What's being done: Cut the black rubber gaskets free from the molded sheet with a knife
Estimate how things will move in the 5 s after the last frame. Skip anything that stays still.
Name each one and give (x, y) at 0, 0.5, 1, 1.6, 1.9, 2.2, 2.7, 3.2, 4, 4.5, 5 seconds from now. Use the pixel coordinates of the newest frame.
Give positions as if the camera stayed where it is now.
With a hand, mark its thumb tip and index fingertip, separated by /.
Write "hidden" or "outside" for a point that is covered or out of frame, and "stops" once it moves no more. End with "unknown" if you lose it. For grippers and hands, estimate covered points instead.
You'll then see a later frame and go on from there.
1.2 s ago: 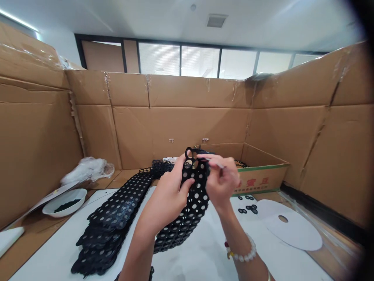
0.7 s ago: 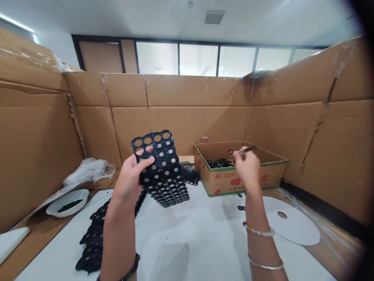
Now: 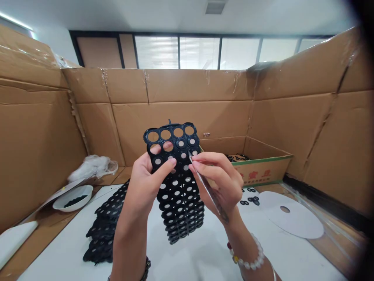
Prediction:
black molded rubber gasket sheet: (176, 181) (182, 191) (183, 191) (178, 193) (189, 194) (191, 188) (200, 191) (208, 205) (169, 186) (176, 182) (183, 172)
slim metal knife: (208, 187) (216, 194) (216, 199) (211, 203) (211, 194) (211, 173) (213, 181) (257, 150) (228, 148) (204, 202) (202, 184)
left hand: (178, 158)/(173, 147) (189, 163)/(180, 152) (187, 159)/(185, 147) (187, 165)/(183, 154) (190, 164)/(189, 147) (191, 167)/(185, 142) (203, 159)/(201, 157) (213, 167)/(217, 158) (179, 154)/(169, 145) (183, 155)/(171, 146) unknown
right hand: (193, 167)/(192, 170) (198, 169)/(194, 175) (198, 173)/(193, 180) (197, 177)/(192, 182) (196, 166)/(195, 177) (200, 157)/(198, 167) (205, 159)/(199, 164) (232, 146)/(236, 152) (219, 144)/(218, 140) (191, 178)/(187, 183) (190, 167)/(187, 167)

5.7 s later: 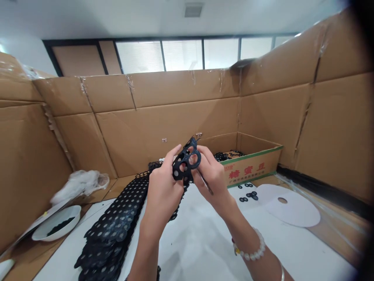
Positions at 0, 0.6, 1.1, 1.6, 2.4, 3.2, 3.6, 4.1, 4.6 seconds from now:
black molded rubber gasket sheet: (182, 170) (181, 192) (165, 188) (152, 184) (177, 185) (177, 186) (182, 182) (187, 184) (168, 187)
slim metal knife: (204, 180) (244, 172) (283, 141) (228, 148) (211, 159) (214, 187) (218, 191) (216, 179) hidden
left hand: (185, 166)/(184, 144) (181, 168)/(183, 170) unknown
right hand: (193, 162)/(184, 157) (216, 153)/(221, 157) (262, 132)/(271, 145) (222, 140)/(223, 145) (190, 155)/(205, 166) (195, 169)/(189, 177) (194, 169)/(193, 180) (198, 164)/(196, 173) unknown

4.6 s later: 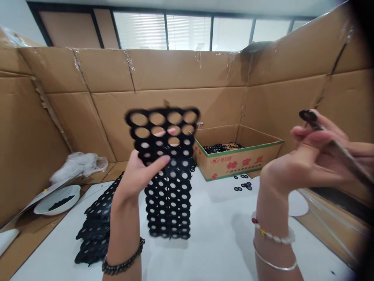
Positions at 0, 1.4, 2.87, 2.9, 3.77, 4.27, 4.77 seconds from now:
black molded rubber gasket sheet: (167, 172) (170, 179) (191, 187) (191, 187) (136, 163) (167, 181) (193, 184)
slim metal knife: hidden (207, 172) (205, 157) (206, 157) (346, 139) (261, 128) (233, 182)
left hand: (173, 156)/(169, 136) (157, 139)/(173, 135) (198, 162)/(197, 147) (197, 160)/(197, 147) (134, 145)/(129, 142) (159, 146)/(161, 146) (192, 156)/(195, 136)

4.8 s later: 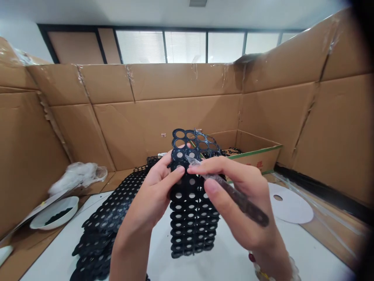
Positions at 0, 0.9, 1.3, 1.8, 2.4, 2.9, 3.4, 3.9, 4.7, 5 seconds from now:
black molded rubber gasket sheet: (192, 194) (178, 196) (183, 171) (188, 187) (185, 196) (183, 175) (181, 167) (178, 183) (188, 165) (200, 166)
slim metal knife: (229, 191) (205, 220) (202, 212) (203, 198) (209, 167) (230, 143) (217, 177) (195, 188) (204, 181) (215, 171)
left hand: (190, 166)/(193, 145) (170, 172)/(163, 136) (181, 181)/(175, 140) (189, 177)/(185, 137) (189, 172)/(171, 138) (170, 154)/(170, 149) (170, 152)/(170, 146) (179, 153)/(177, 138) (189, 154)/(188, 140) (200, 156)/(201, 140)
right hand: (204, 182)/(192, 177) (177, 199)/(173, 195) (185, 197)/(176, 193) (182, 176)/(177, 169) (192, 157)/(184, 157) (233, 136)/(233, 141) (194, 161)/(189, 159) (182, 167)/(180, 171) (193, 161)/(190, 165) (202, 152)/(199, 158)

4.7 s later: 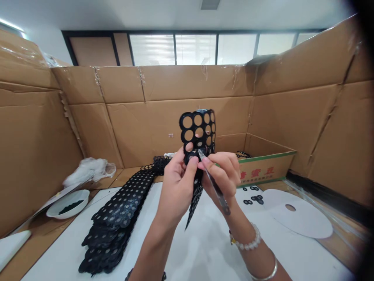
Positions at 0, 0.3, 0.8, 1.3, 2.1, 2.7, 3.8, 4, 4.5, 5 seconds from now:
black molded rubber gasket sheet: (198, 165) (209, 167) (201, 173) (207, 177) (197, 170) (200, 167) (205, 178) (196, 190) (188, 185) (186, 197)
slim metal knife: (214, 183) (224, 173) (215, 172) (233, 165) (281, 151) (269, 154) hidden (220, 204) (210, 219) (213, 228)
left hand: (199, 154)/(198, 140) (210, 157)/(211, 140) (201, 156)/(196, 140) (208, 166)/(209, 151) (187, 159)/(186, 145) (208, 174)/(193, 138) (201, 162)/(196, 141) (192, 159)/(195, 142) (196, 178)/(196, 144) (189, 184)/(194, 146)
right hand: (203, 162)/(200, 165) (211, 153)/(208, 159) (203, 154)/(201, 157) (216, 152)/(209, 157) (249, 139)/(247, 145) (269, 150)/(259, 165) (277, 193)/(254, 196) (200, 179)/(193, 182) (190, 189)/(195, 216) (192, 192)/(199, 227)

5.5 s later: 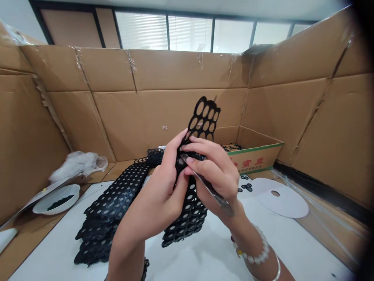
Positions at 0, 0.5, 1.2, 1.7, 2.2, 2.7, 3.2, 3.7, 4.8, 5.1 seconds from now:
black molded rubber gasket sheet: (190, 176) (192, 178) (174, 159) (180, 175) (184, 175) (187, 164) (145, 152) (169, 151) (190, 164) (190, 177)
slim metal knife: (207, 186) (254, 147) (247, 134) (211, 181) (202, 185) (205, 172) (282, 143) (224, 163) (203, 171) (213, 162)
left hand: (193, 172)/(190, 131) (190, 166)/(194, 143) (166, 139)/(162, 134) (186, 154)/(176, 137) (188, 156)/(186, 129) (188, 157)/(183, 125) (150, 153)/(147, 143) (157, 136)/(166, 128) (194, 161)/(192, 130) (190, 156)/(186, 129)
right hand: (189, 163)/(185, 173) (223, 139)/(226, 147) (231, 127)/(228, 133) (191, 165)/(190, 172) (191, 165)/(192, 183) (193, 155)/(189, 162) (262, 124)/(256, 134) (205, 145)/(204, 152) (196, 151)/(189, 156) (205, 148)/(197, 152)

